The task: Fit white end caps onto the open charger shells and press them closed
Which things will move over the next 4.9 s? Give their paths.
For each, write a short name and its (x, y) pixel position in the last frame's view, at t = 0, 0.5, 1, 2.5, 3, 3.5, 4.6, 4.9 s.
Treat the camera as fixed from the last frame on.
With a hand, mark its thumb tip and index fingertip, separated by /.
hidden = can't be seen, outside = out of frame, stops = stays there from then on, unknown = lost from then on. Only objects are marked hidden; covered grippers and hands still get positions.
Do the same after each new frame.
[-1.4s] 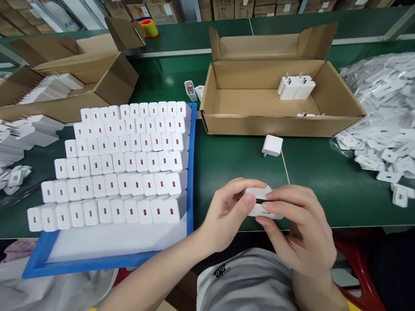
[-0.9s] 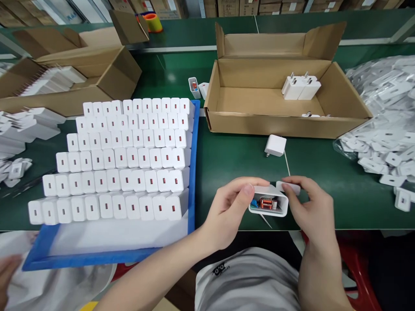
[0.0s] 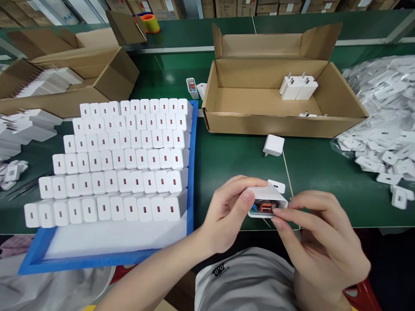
white charger shell: (267, 201) (268, 205) (266, 200) (259, 197) (261, 201) (261, 204) (263, 204) (264, 205)
metal tweezers: (267, 224) (267, 224) (267, 224) hidden (315, 242) (319, 233) stops
left hand: (254, 190)/(272, 189) (252, 198)/(275, 193) (250, 184)/(266, 187) (258, 189)/(265, 186) (262, 192)/(270, 193) (260, 192)/(269, 194) (264, 198)/(269, 193) (266, 203)/(270, 193)
right hand: (278, 213)/(277, 214) (280, 218)/(278, 222) (301, 206)/(308, 193) unknown

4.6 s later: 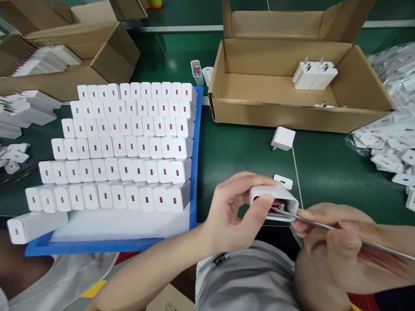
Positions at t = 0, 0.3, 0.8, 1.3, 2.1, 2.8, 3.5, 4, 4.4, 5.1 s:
metal tweezers: (340, 232) (344, 236) (349, 230) (353, 226) (347, 224) (343, 218) (326, 244) (315, 185) (292, 166) (292, 166)
left hand: (277, 195)/(281, 190) (279, 202)/(283, 191) (279, 202)/(285, 191) (278, 195)/(282, 190) (279, 187)/(280, 192) (279, 188)/(278, 192) (276, 190)/(280, 187) (270, 191)/(282, 188) (273, 196)/(284, 188) (271, 193)/(281, 191)
right hand: (329, 235)/(335, 229) (342, 238)/(318, 225) (335, 226)/(320, 226) (348, 219)/(337, 219) (346, 223)/(339, 224) (325, 210)/(329, 216) (319, 248)/(292, 229) (310, 179)/(301, 173) (279, 219)/(277, 211) (275, 213)/(268, 209)

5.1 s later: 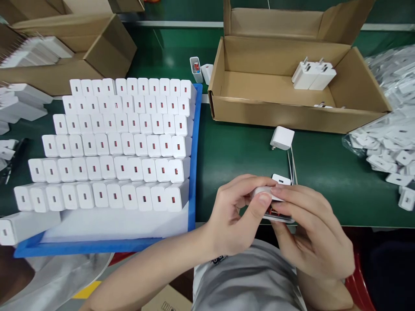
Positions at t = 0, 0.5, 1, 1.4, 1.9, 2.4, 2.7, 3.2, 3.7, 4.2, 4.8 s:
white charger shell: (274, 203) (275, 203) (259, 178) (267, 187) (266, 187) (267, 189) (266, 188) (274, 193) (275, 196) (277, 198) (266, 189)
white slotted end cap: (281, 180) (281, 180) (281, 180) (285, 178) (273, 196) (271, 197) (270, 199) (275, 203) (275, 207) (273, 211) (263, 196)
left hand: (273, 192)/(282, 190) (272, 190)/(282, 190) (248, 165)/(262, 171) (257, 171)/(268, 174) (259, 176)/(272, 180) (257, 178)/(272, 182) (262, 184)/(273, 182) (270, 193)/(280, 184) (273, 200)/(282, 186) (270, 202)/(286, 187) (256, 177)/(268, 181)
right hand: (275, 212)/(269, 209) (274, 213)/(276, 208) (287, 194)/(301, 172) (289, 185)/(285, 180) (280, 204)/(274, 204) unknown

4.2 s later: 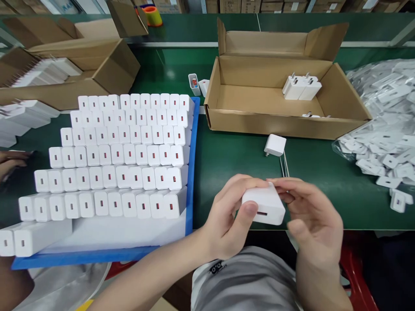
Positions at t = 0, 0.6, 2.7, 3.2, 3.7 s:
white charger shell: (265, 201) (257, 194) (261, 204) (264, 207) (260, 206)
white slotted end cap: (263, 213) (255, 200) (262, 216) (268, 222) (263, 220)
metal tweezers: (282, 168) (285, 179) hidden (336, 228) (323, 227)
left hand: (258, 205)/(274, 190) (247, 182)/(260, 186) (256, 207)/(267, 194) (264, 214)/(271, 197) (260, 210)/(269, 194)
right hand: (288, 210)/(283, 184) (282, 184)/(287, 169) unknown

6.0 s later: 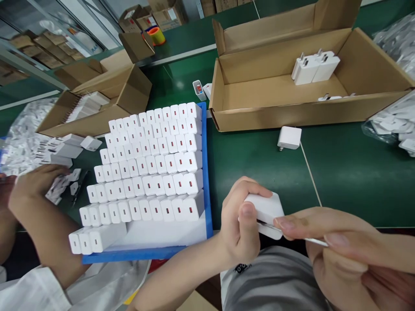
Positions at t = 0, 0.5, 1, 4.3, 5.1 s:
white charger shell: (267, 212) (266, 210) (265, 209) (259, 203) (259, 202)
white slotted end cap: (267, 228) (268, 226) (266, 225) (258, 221) (259, 218)
metal tweezers: hidden hidden (321, 236) (307, 245) (309, 236)
left hand: (246, 207)/(272, 201) (247, 210)/(273, 199) (246, 207)/(272, 198) (240, 211)/(261, 193) (238, 204)/(258, 190)

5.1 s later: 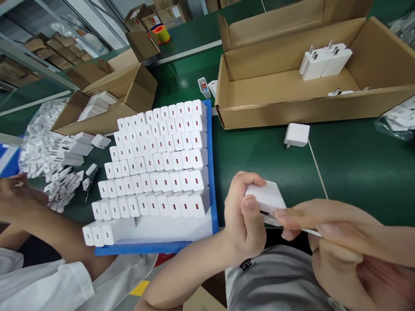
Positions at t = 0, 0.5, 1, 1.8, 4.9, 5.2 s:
white charger shell: (267, 200) (268, 199) (268, 192) (276, 193) (129, 237) (130, 237)
white slotted end cap: (267, 215) (270, 213) (267, 201) (274, 201) (122, 241) (124, 240)
metal tweezers: (321, 235) (346, 241) (310, 186) (292, 168) stops
left hand: (246, 201)/(265, 188) (249, 199)/(267, 185) (244, 187)/(266, 178) (257, 188)/(276, 181) (131, 244)/(125, 246) (217, 269)/(220, 270)
right hand: (306, 243)/(302, 237) (320, 238)/(307, 229) (308, 187)/(295, 178) (283, 208)/(282, 185) unknown

